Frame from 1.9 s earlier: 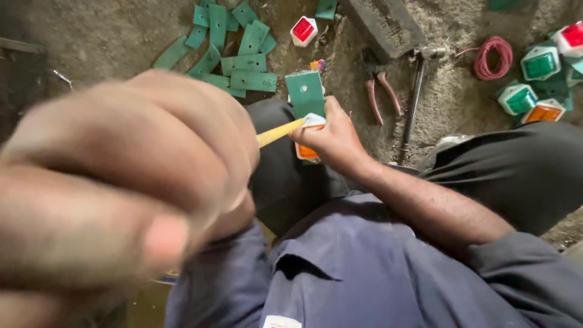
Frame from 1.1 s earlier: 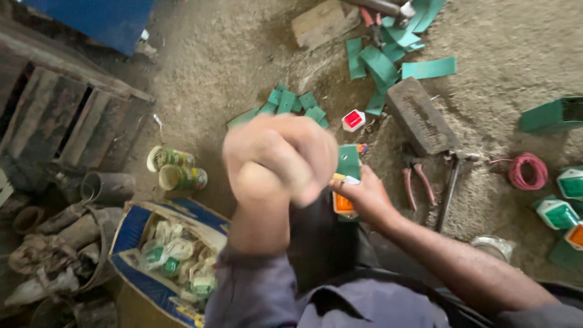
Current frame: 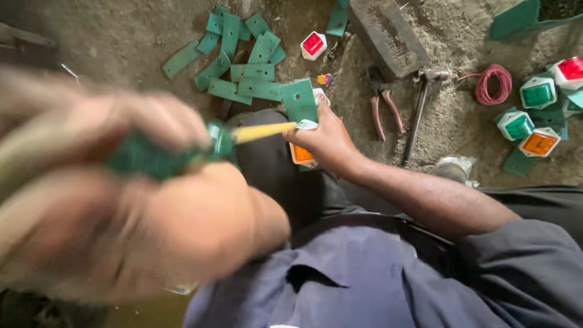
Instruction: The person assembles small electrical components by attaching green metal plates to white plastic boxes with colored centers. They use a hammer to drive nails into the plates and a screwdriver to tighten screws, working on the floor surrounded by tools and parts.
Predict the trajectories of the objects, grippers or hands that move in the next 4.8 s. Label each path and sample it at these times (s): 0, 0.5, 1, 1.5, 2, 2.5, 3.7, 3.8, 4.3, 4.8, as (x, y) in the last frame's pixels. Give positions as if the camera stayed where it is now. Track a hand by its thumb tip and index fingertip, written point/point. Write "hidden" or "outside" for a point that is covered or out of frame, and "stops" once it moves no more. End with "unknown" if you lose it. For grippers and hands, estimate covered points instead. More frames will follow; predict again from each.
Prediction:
screwdriver with green handle and yellow shaft: (235, 136) (230, 152) (221, 142) (214, 134) (204, 138) (239, 142) (151, 142) (123, 82) outside (332, 66)
orange and white lamp mounted on green plate: (303, 137) (306, 141) (299, 141) (301, 139) (301, 140) (299, 144) (316, 125) (341, 97) (411, 25) outside
left hand: (118, 214)/(169, 160) (55, 248)/(128, 195) outside/(64, 114) (86, 156)/(100, 95) outside/(57, 99) (86, 223)/(122, 119) (91, 232)/(164, 141) (223, 106)/(200, 21) (366, 3)/outside outside
right hand: (290, 131)/(298, 105) (293, 135)/(299, 107) (285, 136)/(300, 112) (284, 133)/(289, 120) (282, 133)/(293, 114) (282, 138)/(290, 116) (293, 127)/(308, 102) (318, 108)/(328, 71) outside/(420, 7) (410, 9)/(403, 13)

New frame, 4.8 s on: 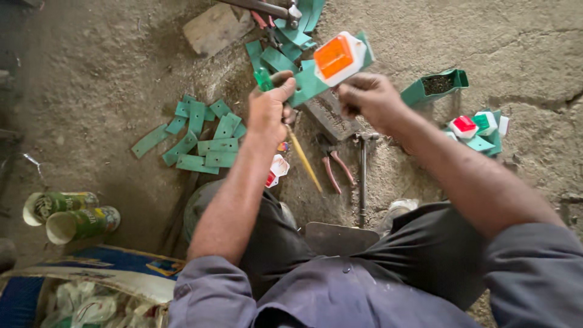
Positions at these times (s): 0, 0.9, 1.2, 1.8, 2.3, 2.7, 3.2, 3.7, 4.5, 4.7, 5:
screwdriver with green handle and yellow shaft: (290, 133) (294, 143) (295, 139) (314, 87) (176, 196) (197, 213) (205, 204) (217, 218) (219, 193) (235, 186) (250, 183)
orange and white lamp mounted on green plate: (330, 64) (321, 55) (330, 63) (366, 64) (272, 189) (280, 191) (279, 195) (278, 194) (277, 198) (274, 194) (273, 194)
left hand: (292, 80)/(289, 73) (298, 86)/(303, 80) (293, 84)/(292, 77) (332, 83)/(304, 67) unknown
right hand: (340, 91)/(336, 93) (339, 69)/(340, 56) (333, 93)/(339, 84) (373, 39)/(386, 16) (252, 181)/(247, 168) (259, 189)/(257, 174) (259, 187)/(259, 179) (262, 182)/(259, 177) (259, 180)/(260, 174) stops

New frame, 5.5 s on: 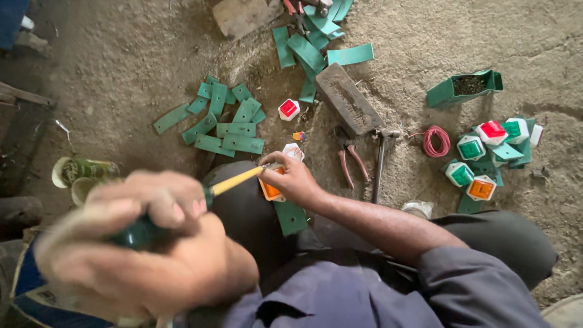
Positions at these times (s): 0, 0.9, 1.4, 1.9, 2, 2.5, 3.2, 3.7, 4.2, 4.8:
screwdriver with green handle and yellow shaft: (214, 190) (224, 159) (296, 135) (325, 136) (328, 135) (313, 122) (323, 114) (324, 134) (325, 138) (327, 164)
orange and white lamp mounted on green plate: (276, 191) (308, 117) (387, 59) (412, 46) (410, 51) (407, 50) (414, 50) (384, 99) (378, 116) (370, 125)
left hand: (48, 253)/(131, 182) (158, 187)/(173, 180) (281, 170)/(277, 151) (287, 141)/(293, 145) (305, 161)/(302, 143) (295, 155)/(288, 142) (298, 154)/(306, 139) (303, 152)/(300, 139) (303, 151)/(314, 143) (303, 173)/(308, 161)
right hand: (263, 174)/(264, 168) (290, 127)/(319, 81) (370, 65)/(399, 41) (389, 55)/(423, 28) (393, 54)/(420, 28) (387, 59)/(420, 34) (401, 63)/(425, 32) (375, 106)/(395, 88) (366, 121)/(386, 107) (362, 126)/(373, 119)

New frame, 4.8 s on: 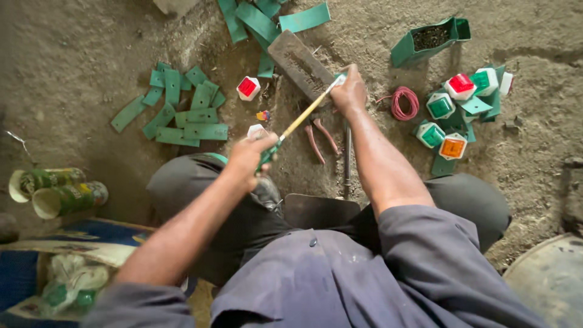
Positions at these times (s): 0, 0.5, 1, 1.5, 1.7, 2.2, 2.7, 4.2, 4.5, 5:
screwdriver with green handle and yellow shaft: (290, 130) (280, 118) (278, 116) (276, 120) (273, 103) (274, 106) (271, 104) (274, 118) (273, 95) (273, 112)
orange and white lamp mounted on green plate: (341, 80) (329, 84) (328, 85) (326, 85) (326, 86) (329, 86) (327, 85) (330, 83) (332, 81) (326, 81)
left hand: (265, 143)/(269, 130) (263, 128)/(260, 118) (264, 120)/(263, 113) (269, 135)/(271, 130) (257, 131)/(263, 124) (256, 121)/(262, 111) (251, 113)/(258, 102) (266, 121)/(260, 113) (257, 118)/(258, 106) (264, 118)/(258, 104)
right hand: (332, 82)/(343, 72) (323, 89)/(337, 72) (322, 89)/(337, 74) (320, 91)/(335, 76) (322, 95)/(336, 77) (318, 90)/(337, 75) (320, 95)/(336, 78) (318, 95)/(336, 74) (321, 93)/(338, 76) (316, 87)/(334, 72)

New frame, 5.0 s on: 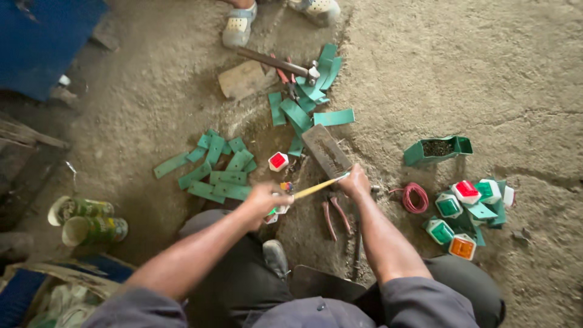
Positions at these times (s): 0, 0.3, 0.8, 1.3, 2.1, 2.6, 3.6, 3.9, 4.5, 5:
screwdriver with green handle and yellow shaft: (299, 194) (299, 176) (305, 186) (299, 201) (306, 185) (311, 196) (375, 194) (386, 207) (349, 215) (310, 234)
orange and white lamp mounted on green plate: (345, 177) (346, 173) (347, 175) (344, 177) (347, 174) (347, 177) (404, 152) (513, 191) (472, 214) (456, 217)
left hand: (290, 197)/(287, 185) (283, 188)/(289, 180) (289, 189)/(289, 187) (292, 202)/(290, 197) (286, 188)/(296, 180) (295, 197)/(292, 187) (303, 200)/(301, 189) (327, 216)/(325, 207) (324, 235)/(320, 223) (298, 242)/(296, 237)
right hand: (336, 180)/(353, 171) (336, 183)/(353, 171) (338, 181)/(352, 171) (337, 180)/(351, 168) (335, 180)/(355, 170) (338, 177)/(355, 169) (374, 150)/(388, 137) (494, 185)/(510, 172) (465, 187)/(477, 172) (395, 214)/(391, 204)

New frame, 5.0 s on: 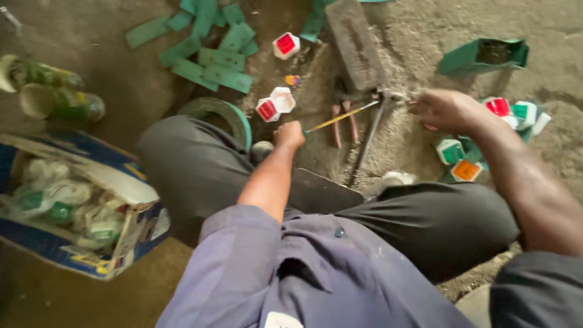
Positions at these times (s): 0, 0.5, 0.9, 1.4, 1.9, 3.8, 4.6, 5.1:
screwdriver with green handle and yellow shaft: (321, 126) (338, 133) stops
white hexagonal lamp housing with wires: (282, 100) (287, 107) (291, 113) (350, 62) (384, 27) (425, 66) (420, 53) (411, 62)
green plate with two holes: (228, 78) (228, 78) (228, 78) (228, 78) (228, 78) (228, 78) outside outside
left hand: (297, 133)/(296, 129) (297, 93)/(296, 92) (290, 106)/(291, 97) (346, 50)/(344, 42) (379, 3)/outside unknown
right hand: (419, 112)/(417, 101) (441, 142)/(440, 138) (420, 62)/(418, 53) (370, 52)/(373, 28) outside (470, 24)/(459, 30) (444, 19)/(436, 22) (421, 22)/(411, 17)

